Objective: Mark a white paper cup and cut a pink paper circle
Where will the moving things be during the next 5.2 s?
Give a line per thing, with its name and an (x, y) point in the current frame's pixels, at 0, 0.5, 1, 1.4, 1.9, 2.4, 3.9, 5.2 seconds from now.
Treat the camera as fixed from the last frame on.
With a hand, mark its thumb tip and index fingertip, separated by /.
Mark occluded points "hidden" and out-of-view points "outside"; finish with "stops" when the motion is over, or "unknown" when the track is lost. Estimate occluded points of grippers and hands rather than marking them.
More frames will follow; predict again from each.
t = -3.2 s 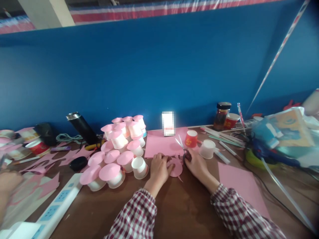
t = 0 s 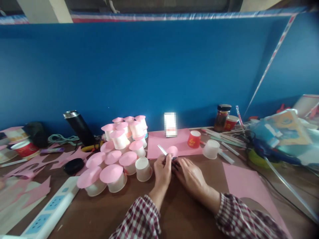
black-handled scissors: (169, 157) (186, 154) (190, 154) (190, 155) (191, 156) (186, 158) (182, 166) (182, 166)
pink paper circle: (172, 151) (175, 154) (178, 157) (180, 156) (180, 156) (168, 149) stops
left hand: (170, 155)/(172, 161) (170, 155)/(165, 149) (168, 162)/(174, 158) (169, 155)/(173, 154) (177, 159)/(176, 164) (168, 153)/(168, 157) stops
right hand: (178, 169)/(175, 164) (184, 158)/(184, 150) (187, 155)/(184, 154) (186, 157)/(185, 150) (185, 158)/(188, 150) (183, 162)/(182, 159) (180, 171)/(179, 171) (179, 171)/(180, 171)

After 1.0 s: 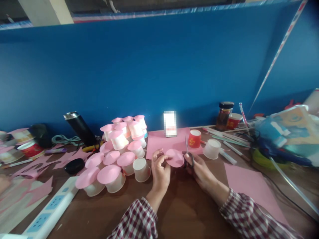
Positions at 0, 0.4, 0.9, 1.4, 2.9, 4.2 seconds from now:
black-handled scissors: (188, 154) (189, 155) (189, 156) (184, 159) (180, 166) (180, 167)
pink paper circle: (174, 158) (177, 157) (177, 157) (164, 150) stops
left hand: (166, 162)/(172, 158) (167, 155)/(171, 154) (175, 159)/(175, 164) (166, 153)/(166, 157) stops
right hand: (185, 156)/(182, 154) (184, 158)/(184, 150) (183, 158)/(187, 150) (180, 163)/(180, 160) (178, 172)/(178, 171) (177, 172)/(178, 172)

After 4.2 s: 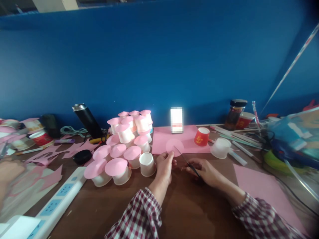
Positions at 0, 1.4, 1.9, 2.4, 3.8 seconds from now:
black-handled scissors: (188, 164) (196, 150) (192, 158) hidden (191, 157)
pink paper circle: (174, 147) (174, 146) (178, 149) (182, 162) (182, 167)
left hand: (175, 150)/(174, 154) (175, 150)/(174, 153) (179, 154)/(177, 158) (182, 168)/(180, 170) (188, 173)/(179, 167)
right hand: (185, 169)/(185, 169) (196, 160)/(196, 156) (194, 156)/(190, 153) (189, 160)/(187, 156) (188, 172)/(187, 163)

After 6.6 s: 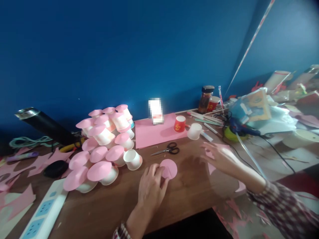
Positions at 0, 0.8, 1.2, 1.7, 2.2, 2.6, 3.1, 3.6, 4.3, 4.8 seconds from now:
white glue stick: (207, 137) (212, 135) (184, 179) (180, 216) (187, 190) (192, 182) (178, 173) (176, 174) (172, 171) (174, 167)
left hand: (165, 178)/(166, 169) (174, 184)/(174, 172) (169, 177)/(173, 167) (116, 182)/(123, 175) (157, 185)/(161, 180) (158, 182)/(167, 175) (160, 183)/(168, 176) stops
right hand: (202, 153)/(200, 146) (213, 137)/(211, 139) (188, 175)/(184, 185) (185, 210)/(179, 227) (188, 185)/(180, 187) (190, 184)/(189, 179) (177, 173)/(176, 170) (174, 176)/(174, 174) (170, 173)/(171, 171) (173, 168)/(174, 170)

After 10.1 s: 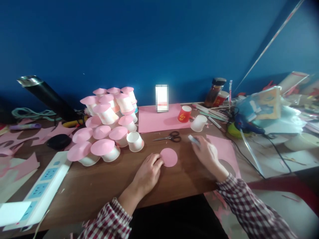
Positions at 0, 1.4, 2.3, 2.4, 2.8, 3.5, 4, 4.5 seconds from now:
pink paper circle: (168, 157) (167, 159) (172, 128) (172, 129) (171, 131) stops
left hand: (158, 166)/(166, 162) (162, 162)/(161, 153) (170, 132)/(168, 135) stops
right hand: (194, 143)/(194, 138) (174, 156)/(172, 151) (179, 128)/(177, 125) (179, 128)/(177, 128) (176, 132)/(176, 132) stops

